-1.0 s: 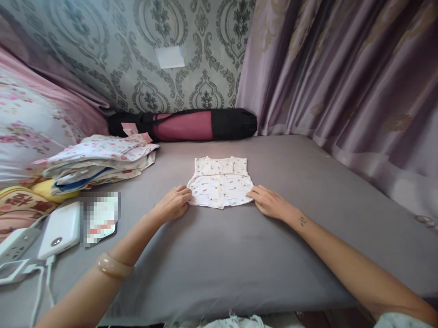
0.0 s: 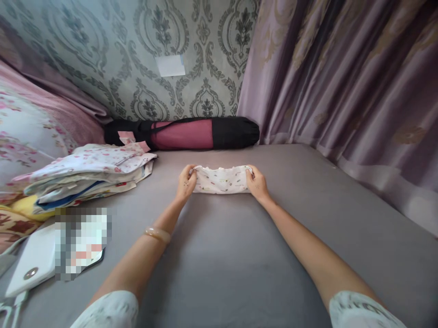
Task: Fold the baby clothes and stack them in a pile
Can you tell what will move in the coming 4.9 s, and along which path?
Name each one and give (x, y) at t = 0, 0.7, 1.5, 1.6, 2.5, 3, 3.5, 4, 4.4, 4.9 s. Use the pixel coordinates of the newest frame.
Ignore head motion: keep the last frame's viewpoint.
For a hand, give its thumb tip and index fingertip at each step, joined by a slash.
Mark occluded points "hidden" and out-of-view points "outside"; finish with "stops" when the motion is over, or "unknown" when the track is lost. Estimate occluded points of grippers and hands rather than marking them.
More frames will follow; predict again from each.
left hand: (195, 171)/(199, 170) (195, 176)/(198, 165) (207, 174)/(208, 168) (214, 176)/(215, 170) (208, 177)/(198, 172) (205, 175)/(197, 169) (206, 177)/(197, 172) (211, 178)/(203, 172) (198, 168)/(199, 166) (188, 166)/(195, 171)
right hand: (248, 170)/(244, 167) (249, 171)/(248, 166) (239, 169)/(239, 165) (229, 172)/(228, 165) (231, 177)/(235, 169) (233, 173)/(236, 167) (235, 176)/(243, 170) (228, 177)/(231, 170) (220, 177)/(223, 169) (210, 176)/(215, 169)

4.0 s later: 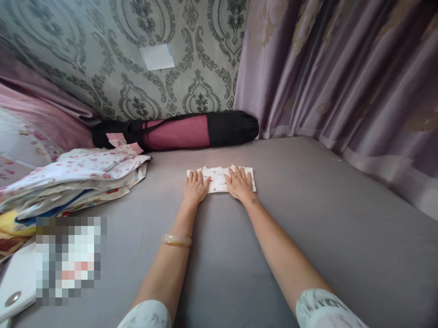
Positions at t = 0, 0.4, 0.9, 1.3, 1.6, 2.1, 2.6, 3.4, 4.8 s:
left hand: (209, 179)/(200, 172) (195, 170)/(196, 166) (183, 167)/(191, 172) (181, 167)/(190, 169) (180, 167)/(188, 168) (176, 167)/(184, 167) (196, 168)/(200, 167) (215, 180)/(213, 173) (206, 176)/(203, 170)
right hand: (227, 176)/(230, 169) (218, 178)/(221, 168) (208, 177)/(212, 169) (203, 177)/(207, 168) (199, 180)/(203, 170) (185, 184)/(186, 174) (204, 178)/(205, 169) (218, 180)/(216, 172) (233, 173)/(237, 168)

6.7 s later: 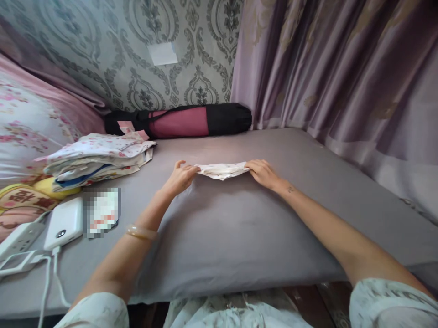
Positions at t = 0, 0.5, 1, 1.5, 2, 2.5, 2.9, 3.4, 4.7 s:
left hand: (194, 173)/(201, 172) (194, 187)/(202, 185) (220, 180)/(218, 169) (222, 189)/(218, 168) (216, 173)/(217, 167) (214, 173)/(213, 166) (210, 173)/(209, 166) (219, 177)/(216, 169) (208, 173)/(201, 166)
right hand: (251, 169)/(243, 169) (254, 182)/(243, 183) (222, 176)/(219, 167) (220, 172)/(218, 164) (221, 173)/(219, 164) (220, 173)/(219, 164) (215, 176)/(215, 167) (223, 174)/(224, 167) (237, 171)/(242, 164)

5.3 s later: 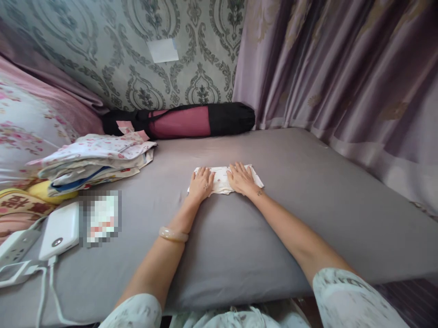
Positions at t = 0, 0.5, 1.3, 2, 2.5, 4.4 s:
white patterned baby shirt: (223, 179) (223, 179) (223, 179) (223, 179) (223, 179) (248, 175)
left hand: (213, 175)/(210, 169) (197, 171)/(198, 167) (189, 174)/(192, 166) (213, 179)/(212, 172) (217, 180)/(211, 171) (231, 164)/(223, 169)
right hand: (228, 172)/(230, 165) (217, 174)/(219, 166) (196, 177)/(199, 168) (217, 176)/(217, 168) (223, 175)/(226, 167) (271, 172)/(272, 172)

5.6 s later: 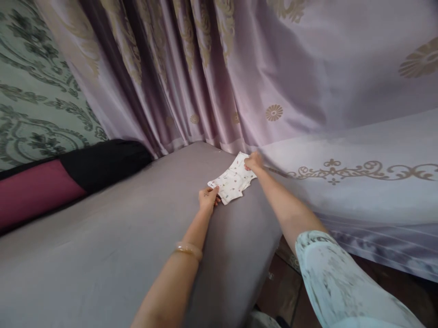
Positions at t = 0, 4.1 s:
white patterned baby shirt: (233, 179) (212, 197)
left hand: (221, 184)/(219, 192) outside
right hand: (247, 162)/(245, 164) (182, 225)/(179, 213)

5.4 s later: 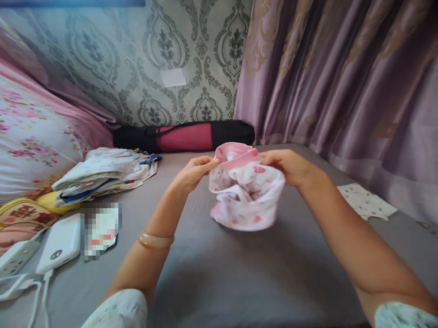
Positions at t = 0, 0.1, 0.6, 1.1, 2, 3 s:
pink-collared heart-print baby top: (245, 189) (263, 199) (259, 212) (236, 173) (225, 201) (223, 150)
left hand: (222, 162)/(219, 167) (224, 164)/(224, 171) (238, 192)/(230, 187) unknown

